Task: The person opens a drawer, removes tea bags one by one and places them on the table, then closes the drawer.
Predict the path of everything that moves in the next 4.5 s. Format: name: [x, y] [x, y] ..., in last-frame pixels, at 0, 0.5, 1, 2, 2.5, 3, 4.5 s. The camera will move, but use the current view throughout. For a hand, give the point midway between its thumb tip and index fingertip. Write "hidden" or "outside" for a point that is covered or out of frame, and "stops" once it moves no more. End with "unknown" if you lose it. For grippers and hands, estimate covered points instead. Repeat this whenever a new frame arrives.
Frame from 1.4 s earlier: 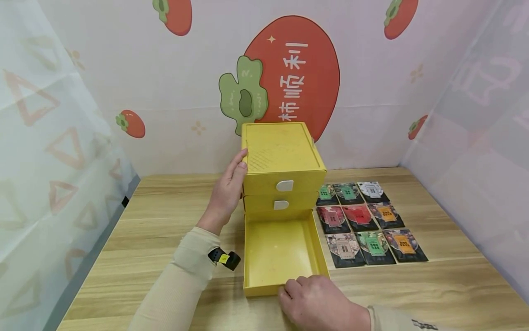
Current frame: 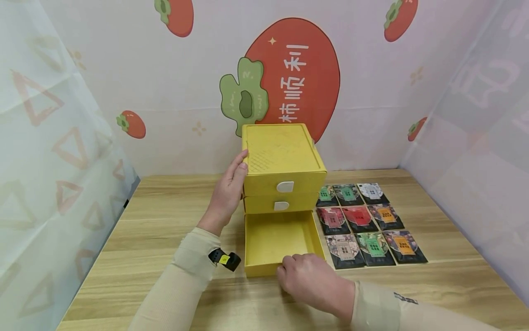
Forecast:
yellow plastic drawer with white handle: [283, 239] [280, 232] [278, 227] [275, 224] [273, 222] stops
right hand: [289, 272] [289, 255] [287, 246] [281, 233] [279, 228] stops

